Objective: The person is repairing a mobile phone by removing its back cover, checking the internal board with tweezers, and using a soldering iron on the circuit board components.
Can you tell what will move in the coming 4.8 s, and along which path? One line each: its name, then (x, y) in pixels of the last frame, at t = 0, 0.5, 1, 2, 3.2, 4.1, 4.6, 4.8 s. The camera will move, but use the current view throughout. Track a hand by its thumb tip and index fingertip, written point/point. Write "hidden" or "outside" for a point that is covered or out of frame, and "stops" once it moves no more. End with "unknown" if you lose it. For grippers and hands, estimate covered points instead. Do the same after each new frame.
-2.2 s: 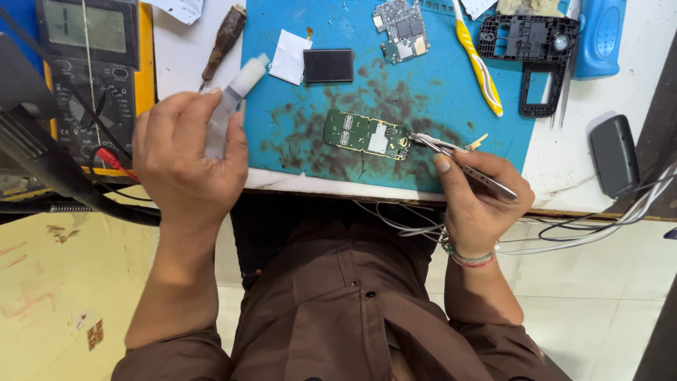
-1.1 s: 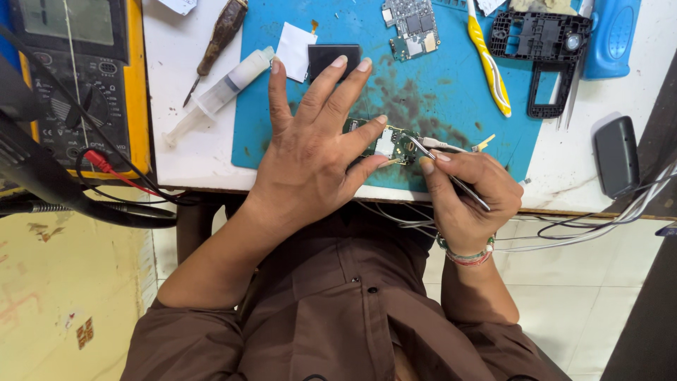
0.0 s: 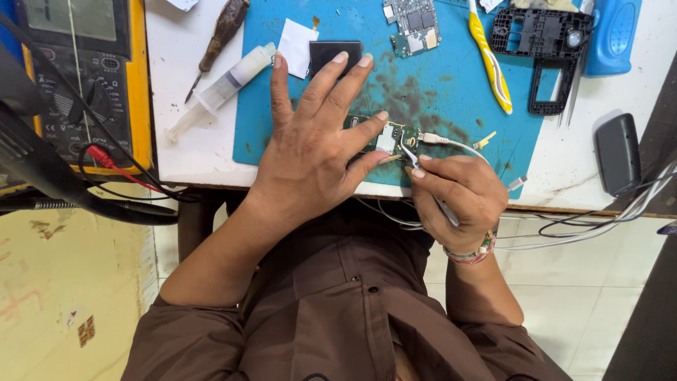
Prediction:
curved metal tweezers: (428, 181) (434, 183) (431, 181) (452, 174) (448, 178) (479, 158) (449, 137) (446, 141)
black phone battery: (335, 57) (335, 57) (335, 57) (335, 57) (335, 57) (370, 127) stops
left hand: (386, 157)/(377, 124) (389, 159)/(378, 123) (391, 159)/(377, 125) (388, 159)/(375, 123) (391, 157)/(371, 122) (370, 147)/(369, 108) (372, 151)/(372, 111) (373, 153)/(371, 113)
right hand: (415, 176)/(417, 171) (419, 171)/(424, 170) (418, 176)/(421, 173) (437, 161)/(448, 157) (434, 167)/(450, 166) (434, 163)/(464, 144) (409, 157)/(436, 125) (409, 157)/(433, 130)

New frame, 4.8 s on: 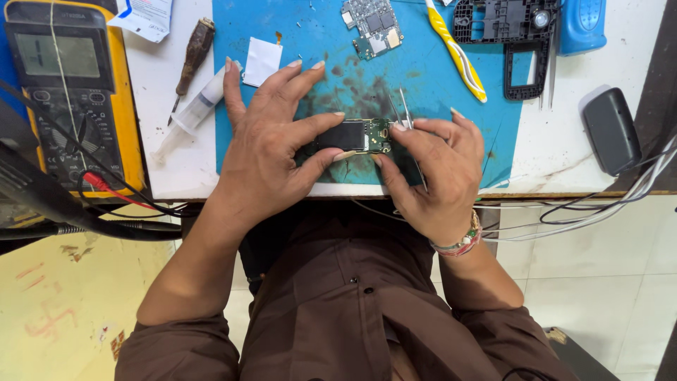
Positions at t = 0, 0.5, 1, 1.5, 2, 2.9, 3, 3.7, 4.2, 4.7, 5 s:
curved metal tweezers: (414, 139) (406, 146) (406, 135) (408, 127) (402, 129) (399, 151) (399, 151) (414, 158) (412, 211) (411, 213) (414, 205)
right hand: (382, 157)/(397, 129) (380, 152)/(393, 137) (383, 149)/(394, 136) (390, 146)/(400, 134) (382, 150)/(393, 135) (372, 153)/(385, 141) (374, 154)/(385, 142) (395, 161)/(404, 151) (408, 241)/(407, 216) (399, 228)/(406, 218) (411, 224)/(410, 211)

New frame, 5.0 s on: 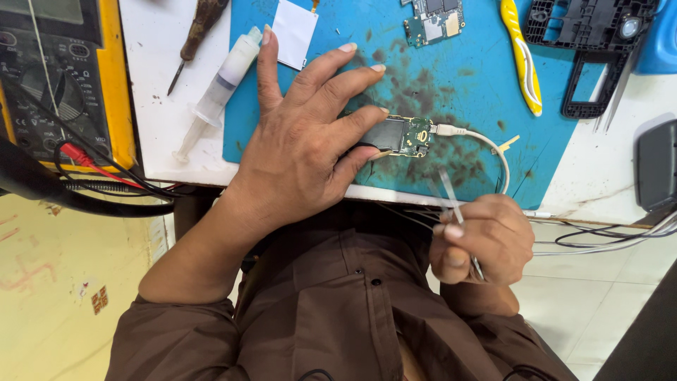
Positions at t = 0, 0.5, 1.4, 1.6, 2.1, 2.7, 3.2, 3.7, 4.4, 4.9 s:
curved metal tweezers: (459, 222) (476, 175) (456, 174) (456, 174) (455, 175) (463, 202) (458, 203) (457, 204) (457, 211) (457, 211)
right hand: (454, 246)/(451, 226) (467, 183)/(484, 166) (453, 171)/(461, 166) (454, 172)/(461, 166) (452, 173)/(458, 169) (466, 196)/(472, 195) (461, 197)/(465, 194) (459, 198)/(465, 195) (454, 202)/(466, 201) (454, 203)/(465, 202)

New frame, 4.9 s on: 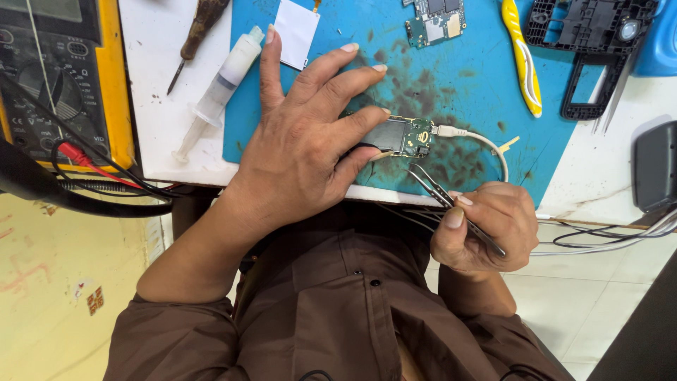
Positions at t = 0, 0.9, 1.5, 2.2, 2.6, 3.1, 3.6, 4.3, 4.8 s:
curved metal tweezers: (458, 210) (426, 151) (424, 151) (423, 151) (473, 159) (490, 170) (488, 169) (473, 165) (469, 162)
right hand: (455, 202)/(466, 201) (402, 176)/(402, 156) (400, 177)/(399, 157) (405, 178)/(404, 160) (451, 183)/(449, 163) (466, 188)/(481, 169) (449, 180)/(472, 176) (439, 178)/(453, 172) (436, 176)/(447, 170)

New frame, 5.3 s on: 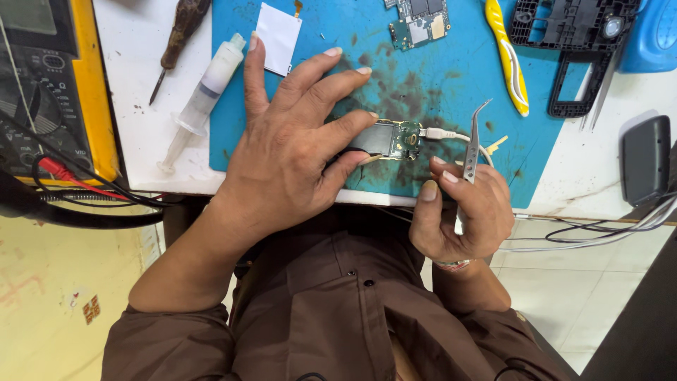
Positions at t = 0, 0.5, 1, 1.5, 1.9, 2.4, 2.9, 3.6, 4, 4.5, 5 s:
curved metal tweezers: (470, 164) (469, 164) (470, 163) (422, 144) (441, 149) (468, 150) (423, 143) (422, 144) (423, 144) (436, 147) (510, 178)
right hand: (433, 179)/(448, 173) (433, 181)/(448, 175) (433, 179)/(448, 175) (384, 185)/(403, 151) (382, 195)/(411, 149) (388, 200)/(432, 149) (372, 198)/(401, 148) (370, 197)/(398, 148) (369, 198)/(399, 149) (376, 197)/(410, 151) (442, 183)/(481, 191)

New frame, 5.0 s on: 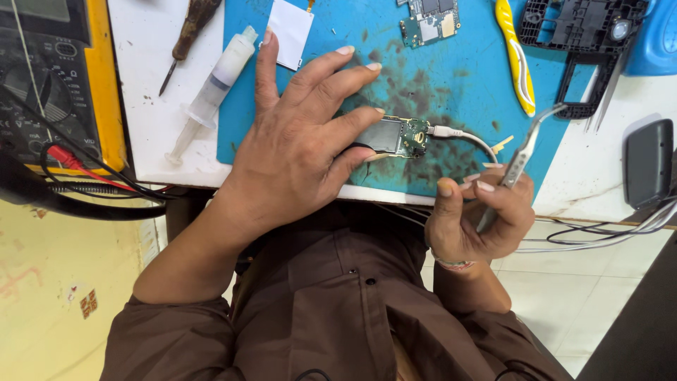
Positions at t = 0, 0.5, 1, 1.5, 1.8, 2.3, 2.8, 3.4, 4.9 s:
curved metal tweezers: (512, 171) (532, 134) (490, 109) (521, 103) (615, 56) (581, 80) stops
black phone battery: (378, 134) (371, 66) (353, 0) stops
white charging cable: (477, 140) (477, 140) (454, 137) (473, 136) (446, 154) stops
red multimeter probe: hidden hidden hidden hidden hidden hidden hidden (333, 250) (358, 185)
black multimeter probe: hidden hidden hidden hidden hidden hidden hidden (196, 264) (414, 201)
left hand: (375, 156)/(374, 119) (355, 100)/(359, 50) (391, 165)/(383, 140) (382, 162)/(378, 140) (360, 208)/(355, 174) (217, 205)/(147, 187) (236, 163)/(237, 148) (163, 254)/(240, 241) (349, 189)/(351, 175)
right hand: (445, 179)/(483, 186) (457, 167)/(494, 151) (447, 137)/(462, 128) (481, 125)/(488, 119) (537, 110)/(562, 87) (327, 264)/(337, 255) (296, 271)/(295, 255) (345, 254)/(334, 233) (427, 200)/(420, 190)

